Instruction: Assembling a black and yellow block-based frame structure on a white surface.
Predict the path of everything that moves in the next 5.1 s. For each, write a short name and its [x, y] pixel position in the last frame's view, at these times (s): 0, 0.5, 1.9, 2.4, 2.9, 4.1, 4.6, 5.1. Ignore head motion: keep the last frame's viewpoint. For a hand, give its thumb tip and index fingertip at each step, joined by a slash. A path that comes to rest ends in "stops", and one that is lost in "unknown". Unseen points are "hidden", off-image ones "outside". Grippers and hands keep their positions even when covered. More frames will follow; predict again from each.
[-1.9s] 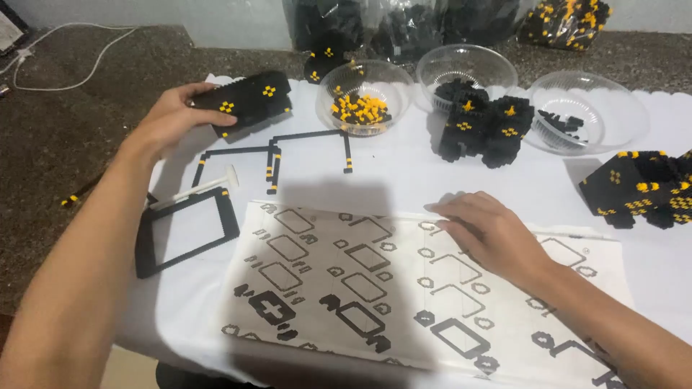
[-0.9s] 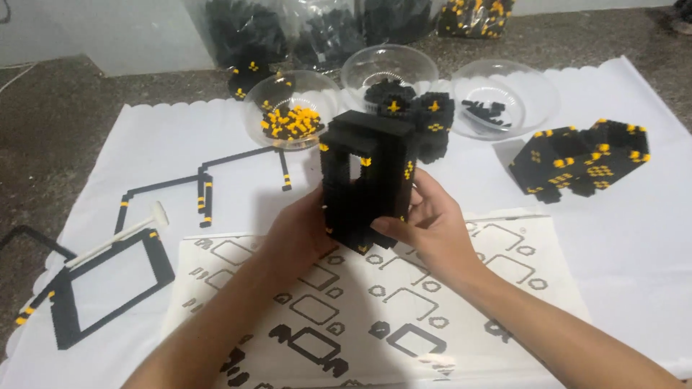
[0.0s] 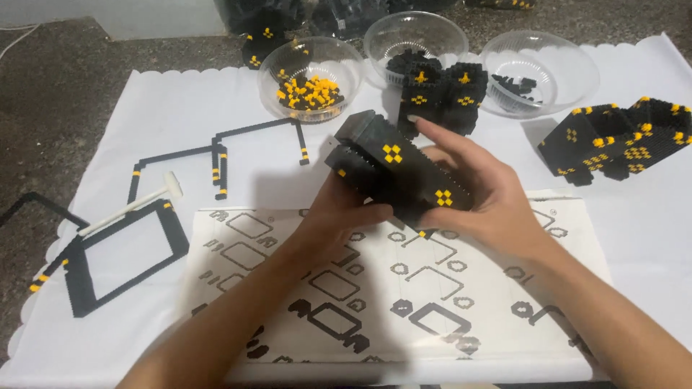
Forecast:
black block box with yellow flower marks: [398, 173] [372, 162] [374, 151] [388, 176] [393, 177] [393, 147] [400, 171] [399, 178]
left hand: [392, 211]/[382, 152] [362, 195]/[376, 143] [354, 182]/[361, 148] [331, 156]/[383, 169] [410, 245]/[418, 170] [385, 200]/[356, 153] [384, 210]/[353, 169] [385, 209]/[358, 175]
right hand: [418, 219]/[420, 123] [409, 217]/[417, 136] [400, 208]/[429, 137] [398, 217]/[419, 137] [419, 223]/[427, 172] [463, 166]/[446, 123] [460, 202]/[473, 126] [452, 213]/[478, 128]

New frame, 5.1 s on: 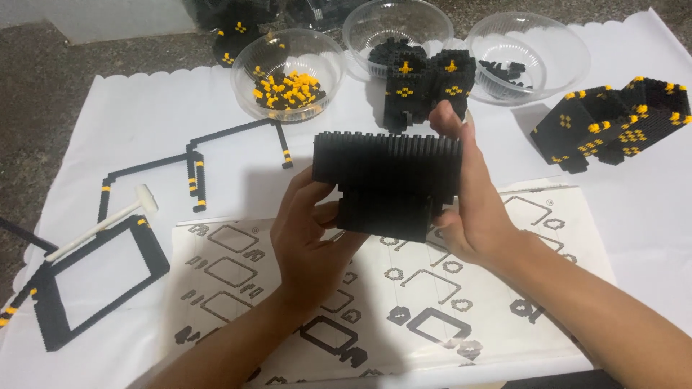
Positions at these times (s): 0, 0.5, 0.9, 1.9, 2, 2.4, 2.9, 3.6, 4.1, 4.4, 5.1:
black block box with yellow flower marks: [386, 182] [398, 185] [431, 184] [403, 166] [391, 169] [379, 173] [373, 160] [374, 155] [372, 151] [373, 146] [354, 152]
left hand: [374, 215]/[342, 181] [371, 208]/[343, 175] [383, 208]/[336, 164] [404, 250]/[334, 126] [391, 251]/[351, 139] [361, 194]/[345, 145] [337, 186]/[331, 134] [353, 192]/[313, 120] [350, 187]/[312, 111] [350, 185]/[312, 108] [328, 178]/[310, 133]
right hand: [446, 218]/[469, 124] [445, 207]/[458, 115] [402, 231]/[466, 111] [451, 198]/[460, 114] [402, 203]/[434, 129] [375, 219]/[422, 123] [395, 189]/[423, 114] [403, 184]/[425, 111] [394, 194]/[416, 117] [394, 194]/[425, 105] [401, 186]/[413, 113]

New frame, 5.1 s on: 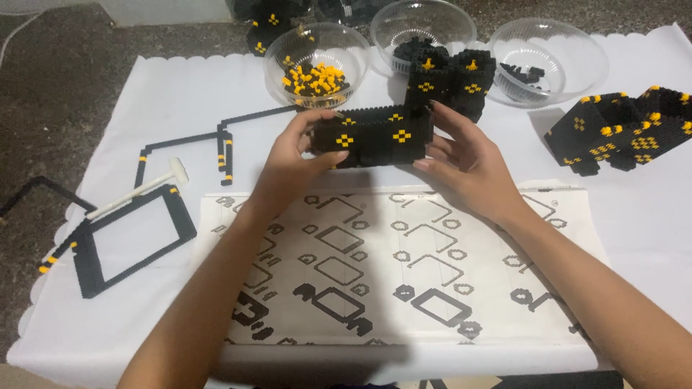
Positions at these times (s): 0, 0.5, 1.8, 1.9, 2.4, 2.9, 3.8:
black block box with yellow flower marks: [373, 137] [377, 135] [395, 136] stops
U-shaped black block frame with yellow stripes: [262, 115] [262, 115] [264, 105] [264, 97] [317, 43] [409, 107] [401, 111]
U-shaped black block frame with yellow stripes: [186, 140] [186, 140] [216, 151] [220, 136] [208, 137] stops
left hand: [348, 157]/[334, 116] [361, 171]/[340, 120] [235, 106]/[246, 104] [235, 100]/[244, 96] [281, 77]/[292, 54] [376, 114]/[387, 101] [336, 118]/[337, 104]
right hand: [414, 169]/[431, 102] [417, 166]/[419, 140] [423, 161]/[442, 152] [423, 162]/[441, 150] [449, 134]/[437, 138] [484, 123]/[471, 141] [467, 132]/[456, 118]

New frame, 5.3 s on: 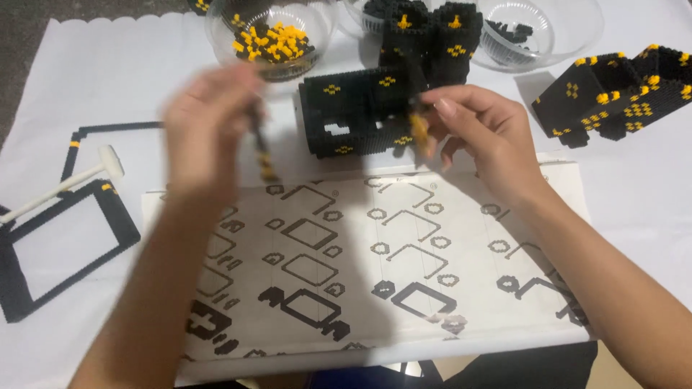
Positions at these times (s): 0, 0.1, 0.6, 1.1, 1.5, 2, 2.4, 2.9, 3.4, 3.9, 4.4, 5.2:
black block box with yellow flower marks: [359, 111] [359, 111] [359, 111] [359, 111] [359, 111] [365, 113] [365, 114] [361, 121] stops
U-shaped black block frame with yellow stripes: [330, 59] [249, 29] [19, 32] [133, 57] stops
left hand: [256, 87]/[255, 72] [179, 57]/[182, 41] outside [81, 65]/[80, 62] [91, 62]/[98, 44] [316, 146]/[296, 87] [297, 120]/[280, 94] [300, 116]/[290, 100] [304, 102]/[298, 100] [302, 104]/[296, 102] [303, 133]/[291, 98] [11, 225]/[18, 190]
right hand: [441, 106]/[420, 103] [441, 105]/[426, 103] [450, 89]/[440, 95] [462, 85]/[450, 97] [454, 91]/[443, 96] [433, 107]/[435, 86] [432, 111]/[429, 99] [430, 114]/[424, 105] [425, 114]/[417, 109] [429, 113]/[419, 109] stops

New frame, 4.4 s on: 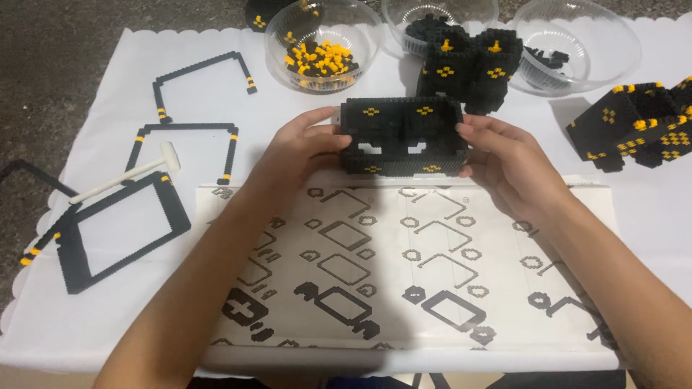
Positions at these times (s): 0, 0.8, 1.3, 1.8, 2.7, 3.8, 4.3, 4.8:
black block box with yellow flower marks: [401, 136] [404, 136] [406, 138] [403, 137] [406, 123] stops
rectangular black block frame: [122, 231] [122, 231] [114, 228] [123, 226] [394, 73] [446, 66] [448, 68] [459, 65]
small white hammer: [126, 178] [131, 175] [141, 166] [149, 161] [132, 167] stops
left hand: [349, 141]/[336, 109] [87, 203]/[94, 174] [120, 213]/[129, 178] [127, 189]/[137, 163] [349, 96]/[333, 56] [353, 104]/[358, 78] [394, 138]/[387, 92] [410, 161]/[395, 84]
right hand: [467, 132]/[455, 126] [464, 131]/[460, 126] [464, 131]/[458, 130] [462, 132]/[457, 128] [495, 111]/[472, 96] [501, 122]/[487, 109] [462, 151]/[459, 142] [454, 162]/[466, 135]

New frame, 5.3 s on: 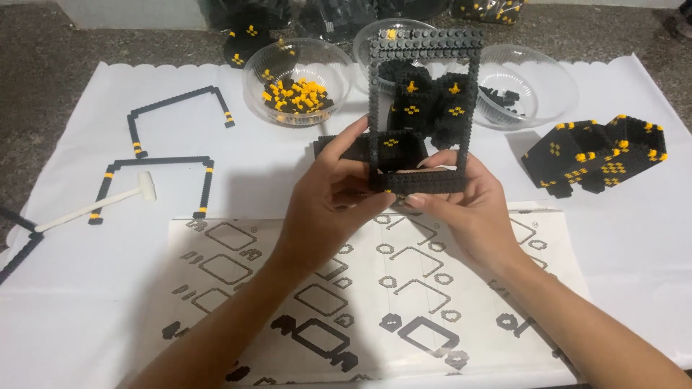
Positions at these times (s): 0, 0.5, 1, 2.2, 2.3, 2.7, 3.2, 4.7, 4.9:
rectangular black block frame: [422, 113] [442, 116] [460, 129] [424, 112] [428, 112] [428, 114] [429, 120] [410, 168] [406, 167]
left hand: [390, 200]/[364, 122] [395, 203]/[386, 156] [403, 211]/[398, 176] [382, 194]/[381, 158] [382, 193]/[381, 156] [383, 196]/[378, 154] [370, 191]/[364, 152] [341, 155]/[346, 130] [340, 149]/[340, 124]
right hand: [413, 201]/[427, 167] [416, 204]/[428, 169] [418, 211]/[422, 177] [417, 204]/[408, 164] [417, 203]/[407, 162] [419, 200]/[404, 166] [461, 167]/[437, 127] [470, 153]/[464, 127] [464, 156]/[459, 131]

